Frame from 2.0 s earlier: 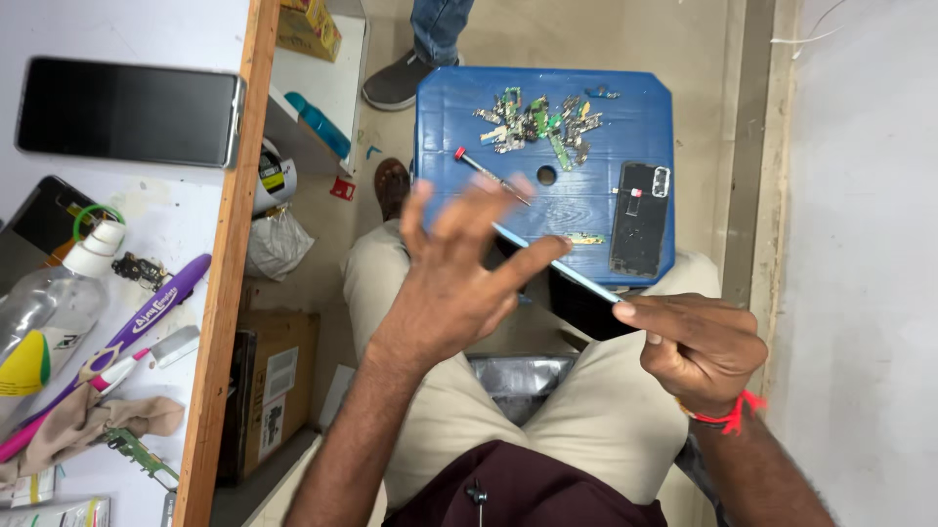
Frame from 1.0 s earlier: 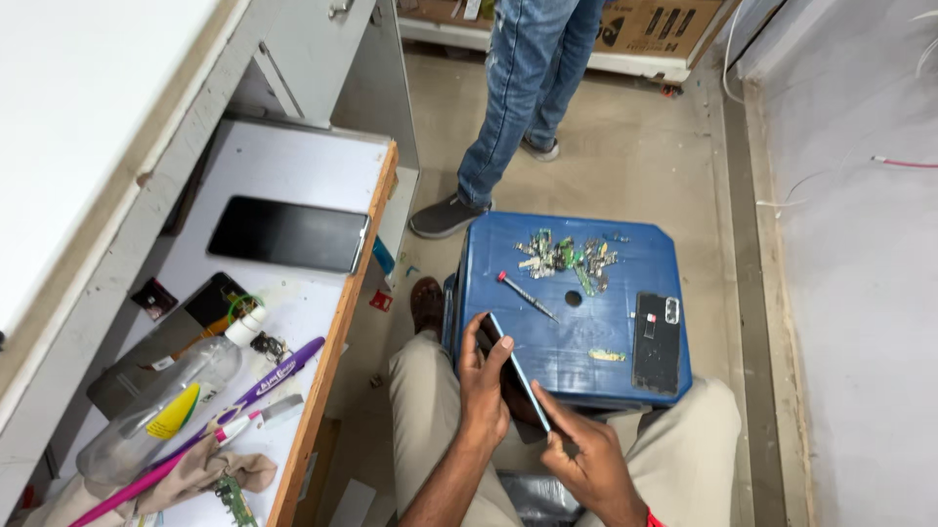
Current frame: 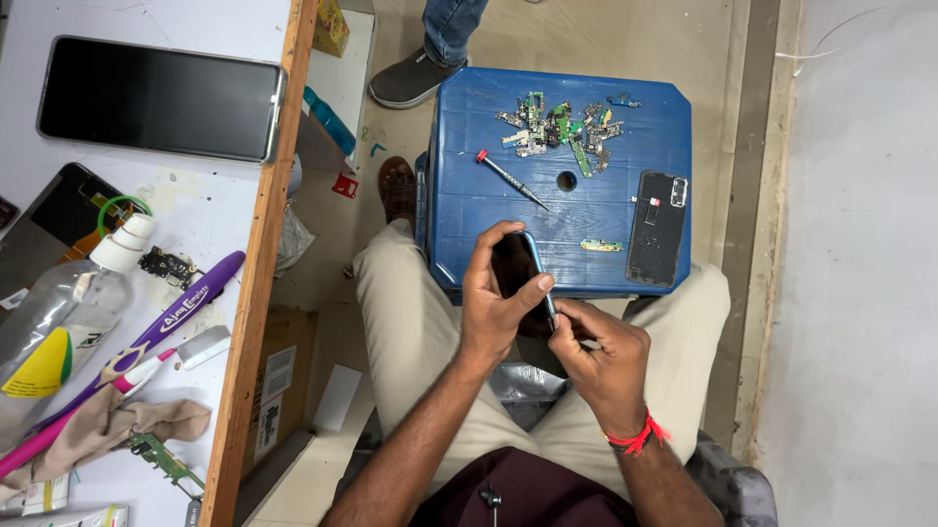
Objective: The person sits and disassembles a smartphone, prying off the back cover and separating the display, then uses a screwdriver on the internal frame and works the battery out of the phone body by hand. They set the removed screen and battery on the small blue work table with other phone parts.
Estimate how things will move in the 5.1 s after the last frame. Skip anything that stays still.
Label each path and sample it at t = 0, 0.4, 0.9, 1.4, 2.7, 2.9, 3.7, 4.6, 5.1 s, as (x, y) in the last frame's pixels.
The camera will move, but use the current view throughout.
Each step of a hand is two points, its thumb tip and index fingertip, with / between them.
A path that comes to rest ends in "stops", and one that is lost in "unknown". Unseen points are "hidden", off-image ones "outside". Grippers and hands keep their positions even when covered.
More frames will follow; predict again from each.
smartphone body with display and battery: (525, 287) (554, 323) (567, 332) (572, 329) (587, 354) (587, 354) (544, 310) (560, 320) (568, 346)
light blue phone housing frame: (533, 284) (563, 321) (573, 331) (576, 328) (594, 348) (594, 349) (547, 306) (564, 315) (580, 350)
left hand: (552, 278)/(522, 228) (575, 314)/(559, 245) (593, 343)/(579, 258) (607, 344)/(555, 244) (599, 378)/(609, 298) (595, 382)/(612, 298) (519, 268)/(500, 248) (555, 283)/(535, 238) (589, 317)/(578, 267)
right hand: (557, 320)/(559, 297) (581, 309)/(580, 277) (600, 307)/(594, 274) (608, 303)/(606, 276) (629, 354)/(615, 350) (622, 352)/(610, 347) (604, 358)/(611, 335) (609, 369)/(608, 344) (594, 376)/(589, 368)

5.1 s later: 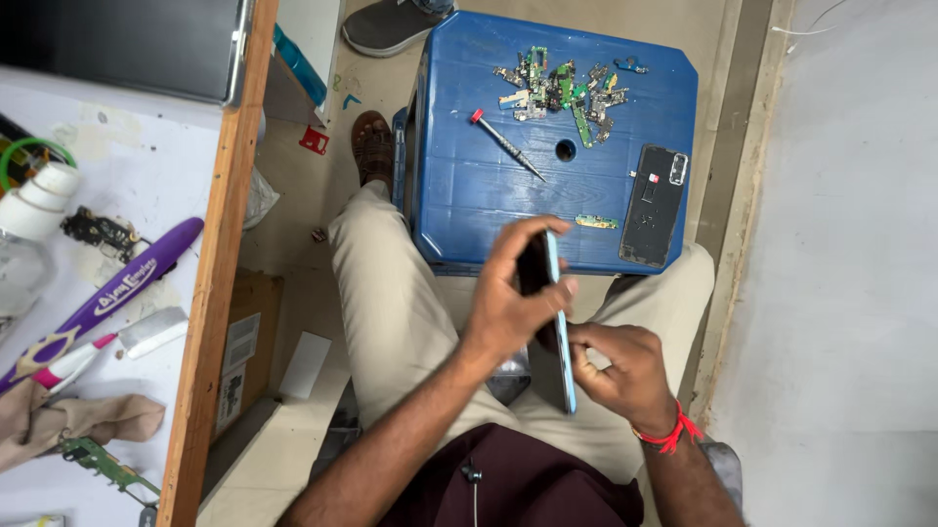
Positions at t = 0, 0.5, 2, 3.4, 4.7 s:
smartphone body with display and battery: (548, 315) (535, 286) (560, 297) (555, 283) (542, 305)
light blue phone housing frame: (560, 319) (542, 286) (564, 296) (567, 279) (548, 307)
left hand: (573, 285)/(563, 232) (558, 260)/(535, 197) (565, 314)/(554, 214) (562, 319)/(546, 206) (528, 305)/(573, 243)
right hand: (572, 344)/(567, 336) (565, 368)/(556, 295) (577, 355)/(579, 305) (577, 284)/(570, 230) (576, 280)/(588, 233)

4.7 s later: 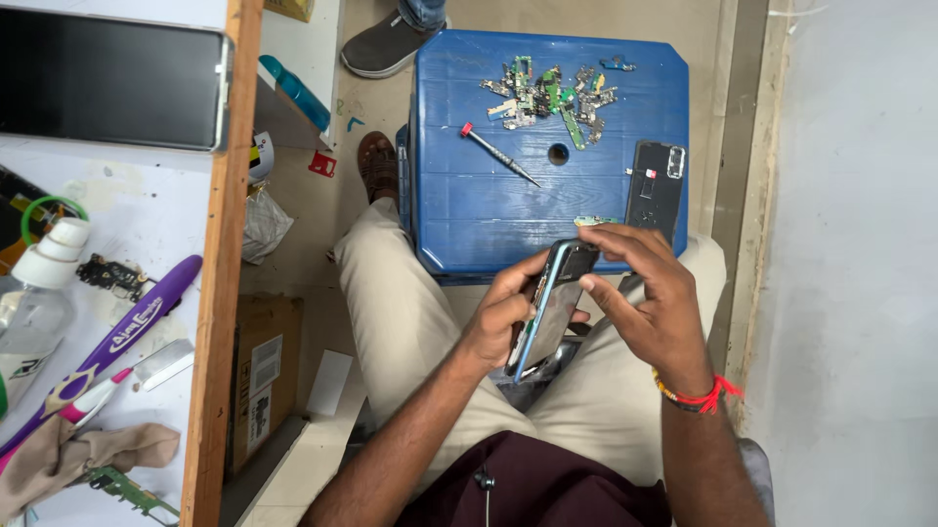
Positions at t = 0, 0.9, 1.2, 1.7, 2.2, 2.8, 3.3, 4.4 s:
smartphone body with display and battery: (548, 309) (559, 324) (561, 322) (558, 303) (547, 311) (458, 237) (471, 242) (489, 261)
light blue phone housing frame: (554, 310) (565, 325) (567, 324) (564, 305) (550, 311) (458, 237) (471, 242) (491, 260)
red-capped precision screwdriver: (500, 155) (500, 155) (500, 155) (500, 155) (500, 155) (500, 155) (500, 149) (573, 223)
left hand: (534, 310)/(575, 244) (533, 326)/(592, 266) (535, 323)/(591, 259) (540, 305)/(570, 236) (503, 307)/(558, 267) (426, 242)/(461, 180) (429, 243)/(470, 182) (453, 261)/(495, 207)
right hand: (578, 282)/(586, 234) (575, 307)/(616, 267) (577, 303)/(618, 263) (575, 297)/(617, 228) (557, 345)/(631, 266) (591, 220)/(590, 205) (498, 159)/(494, 115) (552, 226)/(644, 201)

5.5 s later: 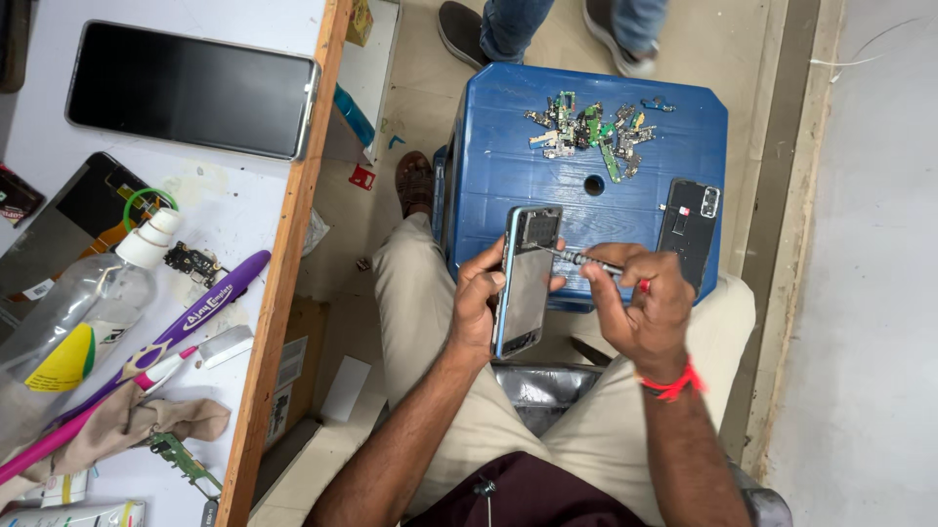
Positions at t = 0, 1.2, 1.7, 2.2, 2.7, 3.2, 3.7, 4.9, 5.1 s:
smartphone body with display and battery: (526, 281) (584, 299) (600, 280) (598, 262) (603, 260) (610, 264) (608, 266) (575, 269) (567, 273)
light blue phone housing frame: (528, 281) (585, 299) (603, 281) (602, 263) (606, 262) (613, 265) (611, 267) (576, 269) (568, 273)
red-capped precision screwdriver: (592, 265) (677, 291) (703, 253) (719, 235) (697, 233) (733, 230) (661, 233) (659, 244) (663, 244)
left hand: (502, 275)/(539, 231) (565, 283)/(599, 247) (594, 262)/(615, 225) (594, 243)/(611, 207) (601, 243)/(620, 207) (602, 244)/(617, 209) (597, 246)/(615, 213) (555, 245)/(578, 213) (548, 252)/(568, 217)
right hand: (588, 262)/(627, 269) (674, 291)/(685, 301) (693, 255)/(716, 261) (699, 248)/(726, 246) (683, 231)/(715, 225) (722, 231)/(759, 216) (639, 237)/(638, 231) (658, 252)/(657, 248) (661, 251)/(660, 248)

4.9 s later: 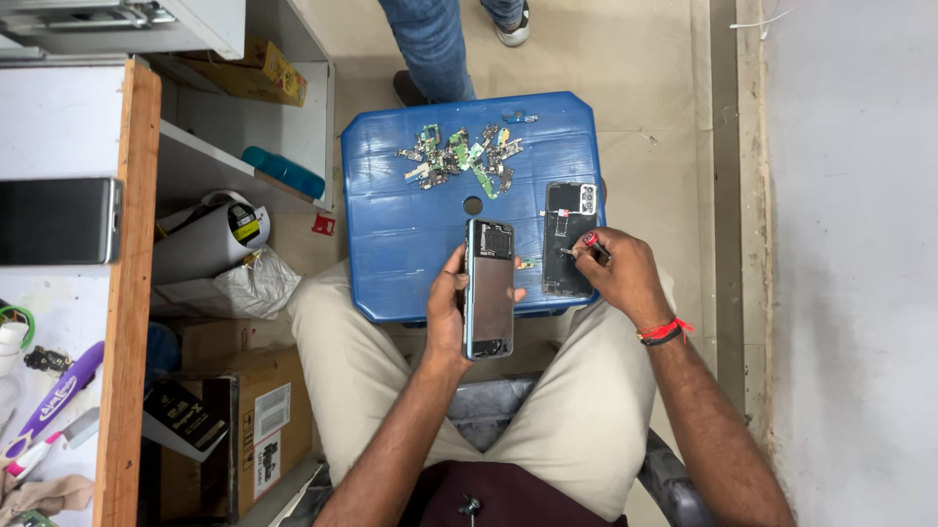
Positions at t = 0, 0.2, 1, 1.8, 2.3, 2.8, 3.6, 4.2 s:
smartphone body with display and battery: (490, 288) (485, 292) (450, 324) (410, 318) (414, 310) (420, 310) (423, 310) (406, 319)
light blue phone housing frame: (491, 288) (486, 292) (451, 324) (411, 317) (417, 308) (424, 308) (428, 307) (410, 317)
red-capped precision screwdriver: (577, 247) (582, 246) (539, 242) (472, 244) stops
left hand: (463, 270)/(485, 234) (460, 277)/(480, 239) (420, 314)/(450, 267) (376, 321)/(398, 267) (391, 320)/(409, 265) (396, 322)/(410, 270) (398, 320)/(405, 272) (362, 313)/(392, 268)
right hand: (581, 254)/(581, 250) (584, 252)/(584, 250) (541, 256)/(523, 211) (461, 249)/(465, 234) (408, 357)/(433, 284) (419, 351)/(436, 290) (419, 353)/(434, 297) (403, 366)/(423, 317)

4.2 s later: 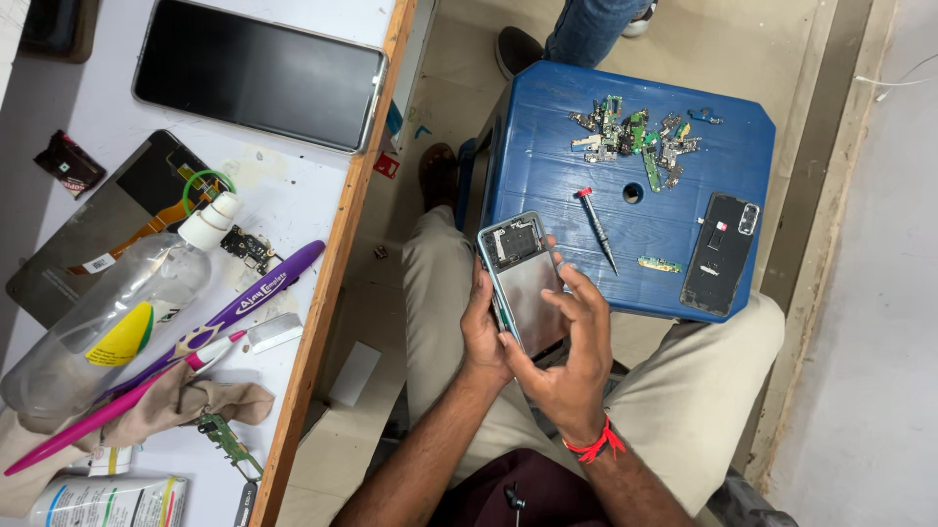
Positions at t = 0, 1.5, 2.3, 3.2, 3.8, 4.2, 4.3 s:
smartphone body with display and battery: (523, 288) (532, 293) (529, 298) (533, 297) (555, 303) stops
light blue phone housing frame: (528, 287) (542, 289) (550, 291) (552, 294) (584, 299) (622, 299) (639, 291)
left hand: (479, 270)/(513, 231) (497, 273)/(523, 232) (503, 272)/(522, 228) (514, 271)/(520, 230) (557, 278)/(550, 233) (566, 280)/(566, 229) (571, 278)/(573, 230)
right hand: (505, 335)/(550, 291) (533, 337)/(563, 284) (543, 340)/(569, 288) (522, 294)/(565, 230) (543, 267)/(554, 219) (566, 266)/(558, 231) (579, 263)/(567, 235)

